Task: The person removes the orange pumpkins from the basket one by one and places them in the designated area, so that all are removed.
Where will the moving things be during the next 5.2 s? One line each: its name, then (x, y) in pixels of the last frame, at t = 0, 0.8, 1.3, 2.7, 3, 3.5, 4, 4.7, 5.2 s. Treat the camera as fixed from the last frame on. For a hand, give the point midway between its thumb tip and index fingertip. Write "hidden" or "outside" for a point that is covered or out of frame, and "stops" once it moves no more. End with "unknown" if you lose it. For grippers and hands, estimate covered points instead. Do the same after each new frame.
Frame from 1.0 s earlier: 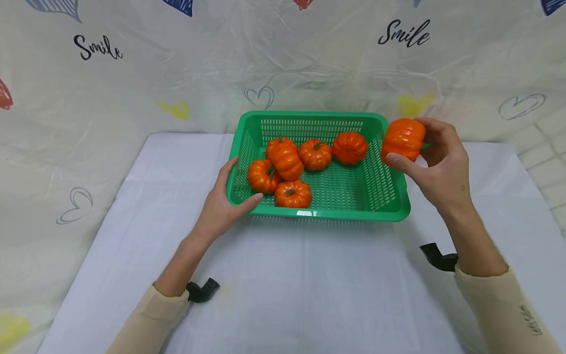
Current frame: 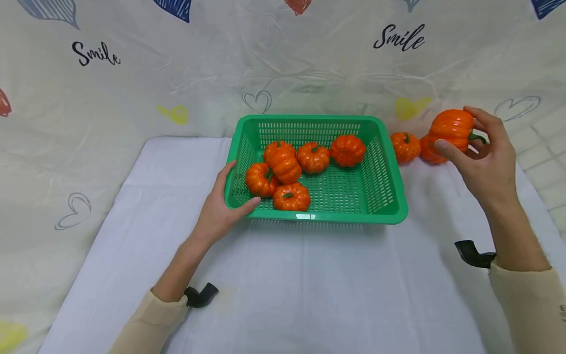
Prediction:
orange pumpkin: (452, 133) (481, 138) (492, 139) (492, 150) (485, 149) (480, 148) (478, 147) stops
right hand: (460, 126) (491, 130) (510, 131) (508, 147) (501, 147) (498, 146) (499, 147) (515, 136) (504, 126)

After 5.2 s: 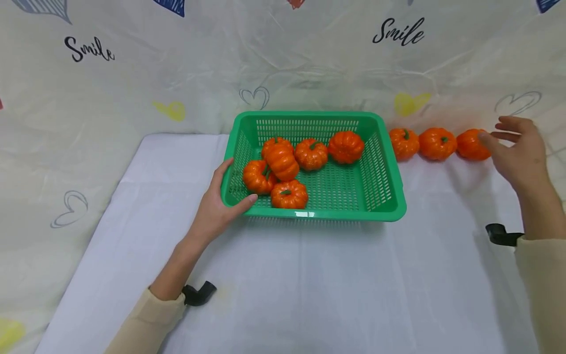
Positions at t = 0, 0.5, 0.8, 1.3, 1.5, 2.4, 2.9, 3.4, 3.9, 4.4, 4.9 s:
right hand: (504, 122) (470, 122) (446, 125) (403, 140) (394, 145) (362, 163) (348, 171) (340, 176) (329, 183) (322, 184) (316, 188)

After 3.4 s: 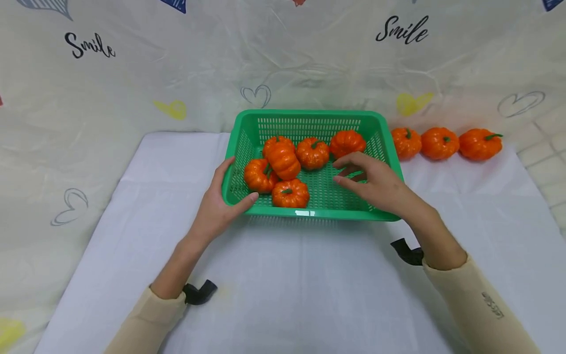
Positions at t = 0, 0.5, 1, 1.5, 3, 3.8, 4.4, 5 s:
orange pumpkin: (291, 195) (291, 195) (291, 195) (291, 195) (291, 193) (293, 192) (305, 182) (328, 160)
right hand: (342, 175) (331, 182) (324, 184) (317, 187) (308, 191) (305, 192) (313, 176) (335, 149)

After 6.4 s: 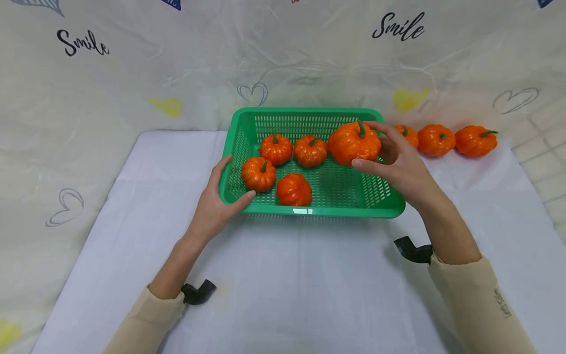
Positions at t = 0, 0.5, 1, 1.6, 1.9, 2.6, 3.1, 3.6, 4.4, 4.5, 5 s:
orange pumpkin: (355, 145) (381, 141) (409, 140) (425, 145) (426, 148) (420, 165) (416, 169) (415, 172) stops
right hand: (366, 141) (392, 138) (420, 139) (437, 147) (440, 151) (432, 164) (429, 168) (427, 171) stops

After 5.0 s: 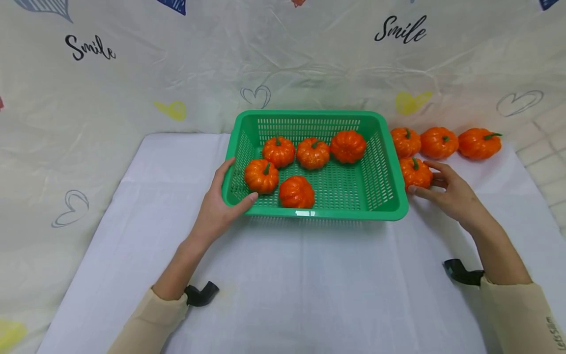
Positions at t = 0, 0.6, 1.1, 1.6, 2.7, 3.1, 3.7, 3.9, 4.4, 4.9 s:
right hand: (426, 172) (438, 165) (441, 156) (430, 156) (385, 164) (368, 170) (349, 176) (342, 178) (332, 181) (321, 182)

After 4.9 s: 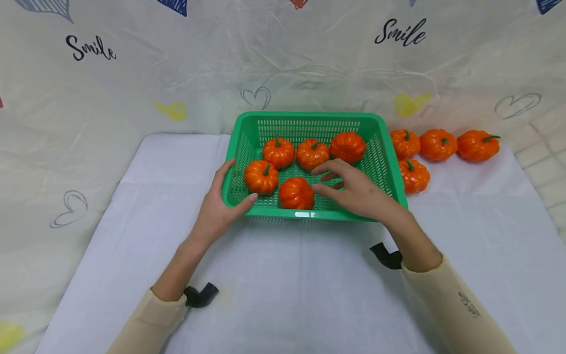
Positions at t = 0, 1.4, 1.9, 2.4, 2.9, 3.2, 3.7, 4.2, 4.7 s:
orange pumpkin: (296, 195) (301, 195) (304, 194) (312, 194) (323, 195) (326, 195) (328, 193) (331, 178) (339, 163)
right hand: (320, 183) (301, 186) (305, 183) (318, 186) (325, 189) (331, 191) (336, 190) (344, 177) (351, 164)

